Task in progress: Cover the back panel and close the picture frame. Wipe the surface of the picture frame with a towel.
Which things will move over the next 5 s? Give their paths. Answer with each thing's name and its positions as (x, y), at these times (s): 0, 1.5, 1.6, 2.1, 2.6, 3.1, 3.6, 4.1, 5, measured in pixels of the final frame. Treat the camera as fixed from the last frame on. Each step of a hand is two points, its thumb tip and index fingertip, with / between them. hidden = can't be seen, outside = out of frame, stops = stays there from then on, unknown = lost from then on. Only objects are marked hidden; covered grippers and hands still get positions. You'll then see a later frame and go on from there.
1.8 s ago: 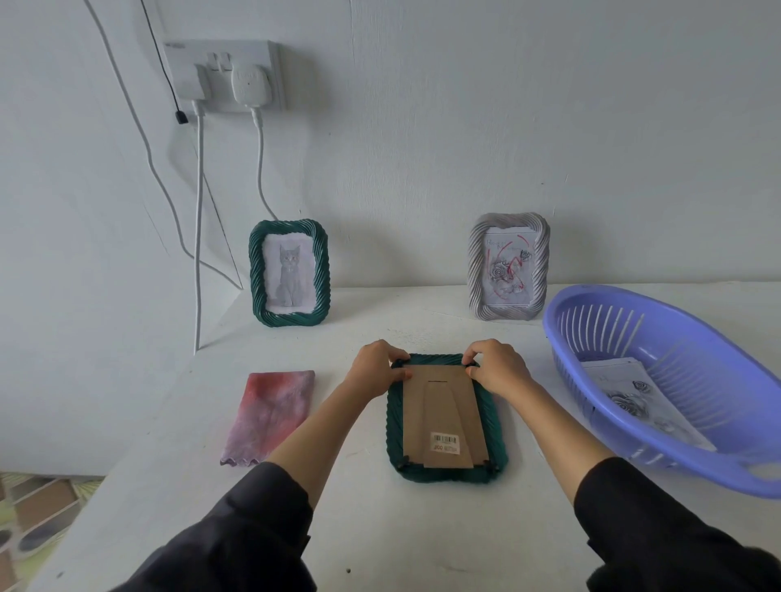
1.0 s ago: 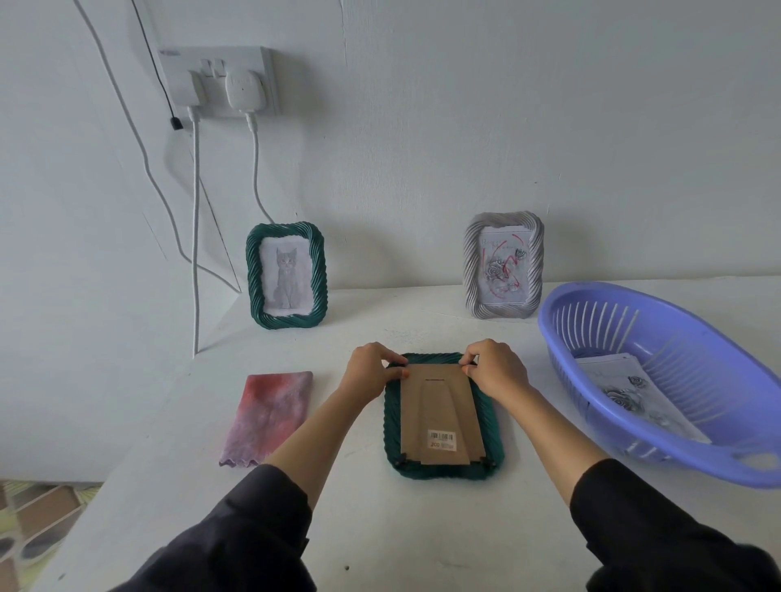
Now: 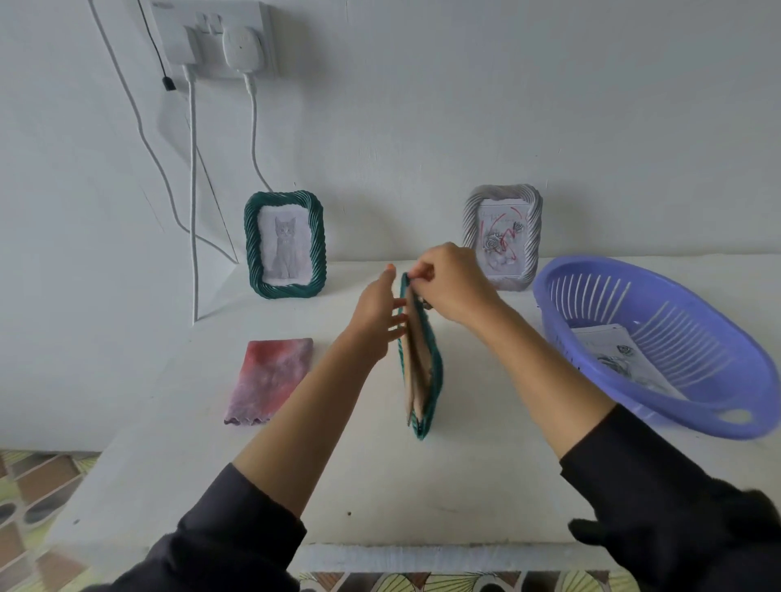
green picture frame with flower print: (421, 356) (399, 387) (399, 387) (399, 387) (396, 388) stops
pink and purple towel: (269, 381) (274, 383) (282, 377) (426, 301) (413, 400) (430, 394) (431, 393) (426, 381) (398, 332)
left hand: (394, 270)/(403, 283) (278, 352)/(262, 355) (283, 339)/(271, 348) (366, 300)/(357, 292) (360, 340)/(362, 322) (360, 339)/(363, 322) (360, 340)/(362, 322) (359, 338)/(363, 320) (387, 296)/(408, 315)
right hand: (415, 277)/(408, 272) (428, 355)/(436, 331) (418, 340)/(435, 318) (435, 306)/(423, 301) (425, 404)/(380, 401) (448, 391)/(412, 389) (447, 393)/(413, 394) (447, 378)/(410, 382) (396, 322)/(386, 317)

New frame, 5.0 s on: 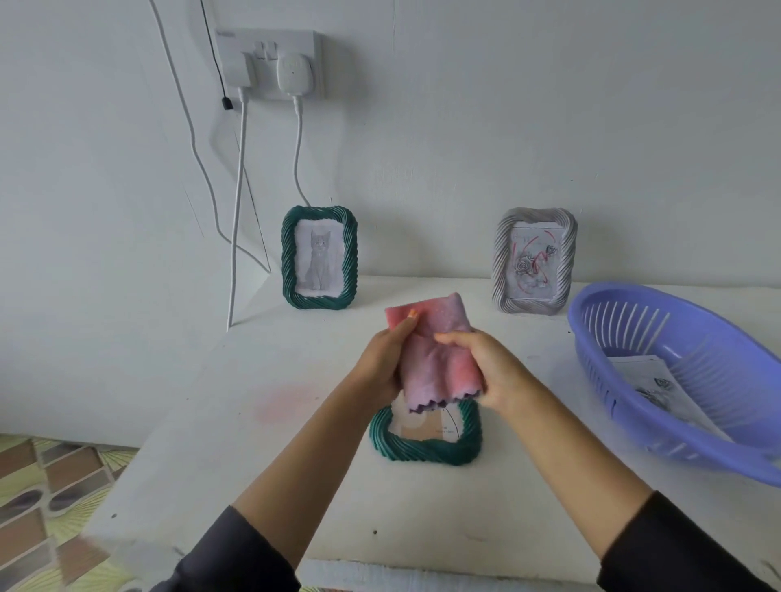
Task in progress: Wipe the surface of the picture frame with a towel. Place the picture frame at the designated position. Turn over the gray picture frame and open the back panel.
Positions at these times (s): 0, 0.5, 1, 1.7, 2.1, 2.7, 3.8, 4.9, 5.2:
green picture frame with flower print: (426, 417) (426, 417) (426, 404) (427, 353) (426, 250) (418, 248) (418, 257) stops
pink and purple towel: (436, 352) (300, 396) (304, 403) (287, 390) stops
left hand: (420, 314)/(439, 333) (303, 361)/(300, 362) (330, 368)/(312, 345) (395, 347)/(381, 328) (397, 260)/(390, 239) (390, 262)/(385, 242) (389, 278)/(378, 263) (500, 265)/(483, 225) (503, 280)/(496, 236)
right hand: (429, 340)/(419, 335) (458, 383)/(467, 358) (457, 384)/(469, 356) (458, 365)/(464, 352) (457, 273)/(458, 259) (441, 266)/(442, 255) (441, 282)/(448, 266) (573, 250)/(589, 211) (564, 259)/(574, 214)

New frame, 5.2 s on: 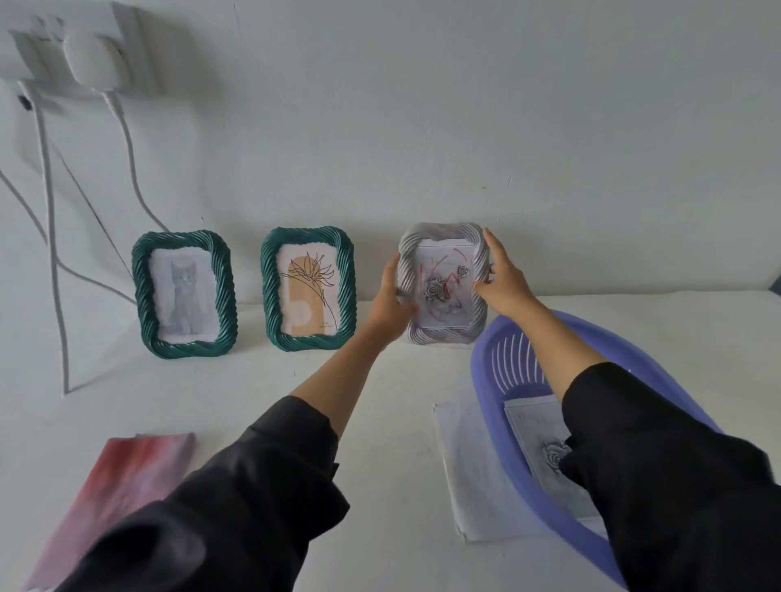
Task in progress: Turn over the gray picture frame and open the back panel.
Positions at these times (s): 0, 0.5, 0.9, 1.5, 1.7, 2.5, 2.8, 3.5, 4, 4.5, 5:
gray picture frame: (443, 283) (404, 282) (337, 365) (339, 457) (321, 462) (334, 475) (337, 477) (338, 480) (340, 481) (335, 479) (324, 492)
brown cardboard back panel: hidden hidden hidden (355, 453) (326, 461) (331, 479) (334, 477) (337, 477) (337, 476) (332, 477) (321, 492)
drawing paper with scribbled sketch: (443, 283) (404, 282) (335, 363) hidden hidden hidden hidden hidden hidden hidden hidden
left hand: (409, 310)/(400, 258) (354, 301)/(351, 249) (280, 384)/(285, 329) (336, 429)/(341, 387) (288, 429)/(312, 391) (267, 474)/(273, 452) (282, 412)/(293, 396) (296, 408)/(298, 405) (298, 403)/(301, 401) (287, 448)/(293, 436) (268, 589)/(275, 547)
right hand: (475, 283)/(483, 229) (445, 278)/(444, 221) (371, 352)/(369, 290) (306, 406)/(326, 363) (296, 390)/(301, 354) (324, 518)/(324, 465) (380, 408)/(367, 400) (369, 406)/(363, 406) (366, 402)/(360, 403) (374, 452)/(367, 444) (364, 580)/(360, 540)

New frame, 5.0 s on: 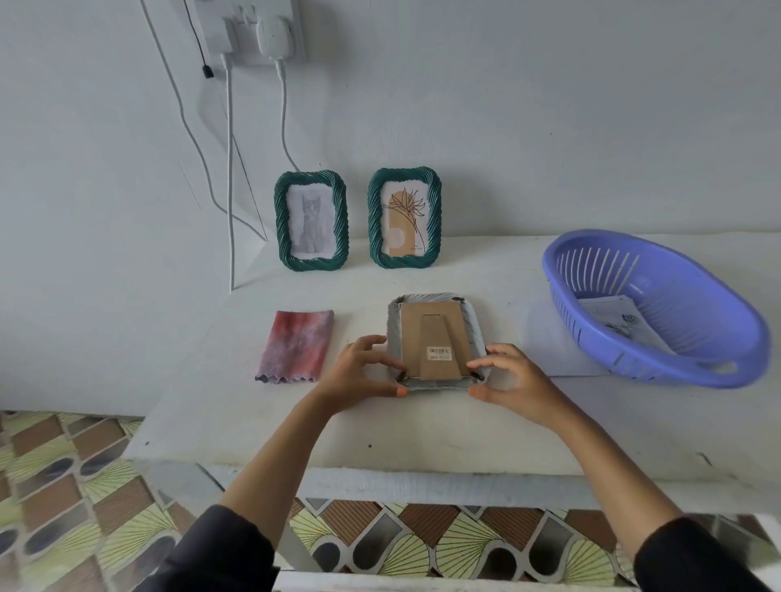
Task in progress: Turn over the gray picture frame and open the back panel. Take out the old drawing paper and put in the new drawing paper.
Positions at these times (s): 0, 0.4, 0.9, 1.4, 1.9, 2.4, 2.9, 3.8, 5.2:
brown cardboard back panel: (434, 341) (436, 341) (437, 341) (436, 342) (436, 346) (439, 345) (444, 335) (378, 304) (362, 343)
left hand: (404, 393)/(406, 370) (405, 392)/(409, 371) (408, 392)/(413, 381) (401, 318)/(402, 314) (403, 319)/(402, 320) (407, 314)/(406, 317) (423, 309)/(416, 298) (351, 291)/(356, 276) (316, 315)/(304, 302)
right hand: (469, 391)/(465, 367) (470, 397)/(469, 374) (469, 396)/(470, 385) (468, 319)/(464, 306) (468, 326)/(464, 312) (470, 325)/(468, 311) (475, 323)/(468, 310) (465, 326)/(465, 313) (464, 330)/(465, 313)

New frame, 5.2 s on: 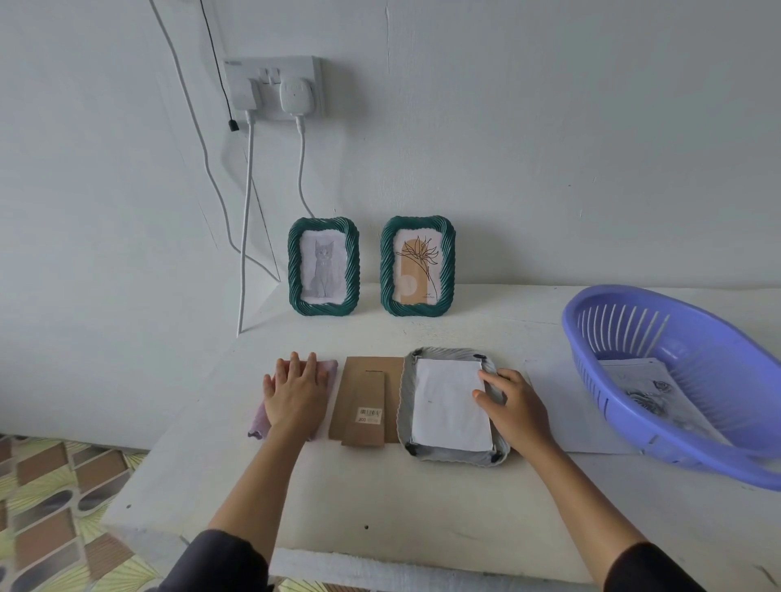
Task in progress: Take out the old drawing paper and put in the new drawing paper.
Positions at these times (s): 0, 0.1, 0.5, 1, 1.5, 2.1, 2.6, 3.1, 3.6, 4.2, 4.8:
drawing paper with scribbled sketch: (450, 404) (450, 404) (450, 404) (452, 404) (453, 400) (529, 391) (581, 405) (580, 417) stops
drawing paper with rose sketch: (655, 400) (655, 400) (655, 400) (655, 400) (655, 400) hidden hidden (689, 406) (683, 403) (692, 339) (470, 390)
purple plastic basket: (683, 385) (683, 385) (683, 385) (683, 385) (683, 385) (690, 380) (707, 374) (684, 382) (686, 383) (695, 385) (695, 385)
left hand: (320, 366)/(309, 350) (320, 367)/(308, 349) (342, 358)/(314, 341) (431, 392)/(408, 390) (424, 395)/(416, 386) (491, 387)/(485, 374) (551, 398)/(535, 380) (557, 362)/(550, 363) (603, 353)/(584, 329) (602, 299)/(610, 328) (443, 363)/(444, 376)
right hand: (476, 391)/(478, 371) (477, 391)/(478, 371) (477, 390)/(479, 370) (476, 389)/(479, 369) (475, 385)/(475, 367) (589, 391)/(593, 347) (600, 372)/(603, 327) (632, 372)/(661, 375) (707, 405)/(703, 387) (631, 310)/(643, 322) (486, 388)/(492, 366)

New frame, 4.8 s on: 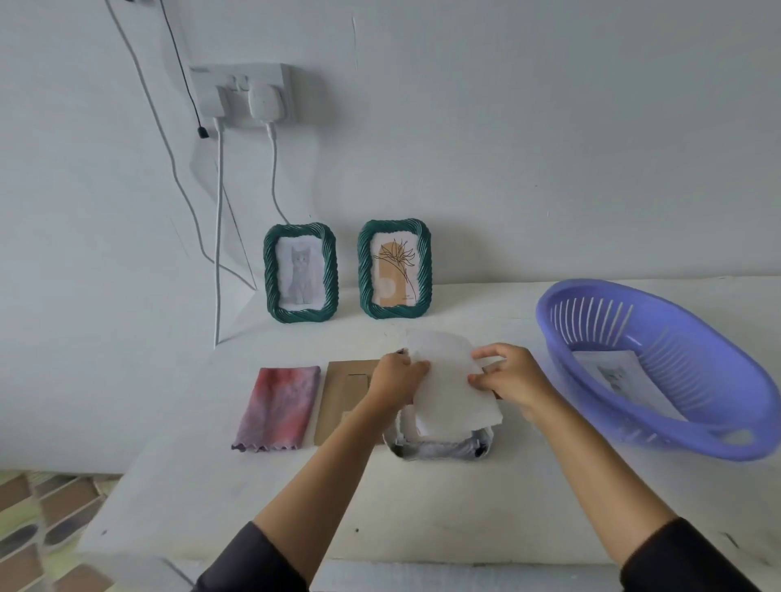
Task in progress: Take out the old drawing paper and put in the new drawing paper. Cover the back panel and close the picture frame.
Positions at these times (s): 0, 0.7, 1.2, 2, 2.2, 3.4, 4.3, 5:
brown cardboard back panel: (348, 399) (348, 399) (348, 399) (354, 405) (353, 399) (438, 392) (436, 398) (433, 420)
drawing paper with rose sketch: (451, 385) (432, 401) (437, 393) (440, 401) (440, 401) (440, 401) hidden hidden
left hand: (425, 362)/(426, 375) (410, 398)/(399, 375) (403, 384)/(396, 367) (359, 388)/(333, 368) (357, 381)/(332, 363) (430, 372)/(402, 362) (431, 378)/(406, 378) (396, 403)/(390, 402)
right hand: (467, 384)/(472, 362) (455, 406)/(456, 383) (455, 406)/(457, 382) (454, 404)/(455, 382) (453, 400)/(454, 380) (460, 385)/(454, 368) (462, 377)/(460, 383) (463, 404)/(466, 389)

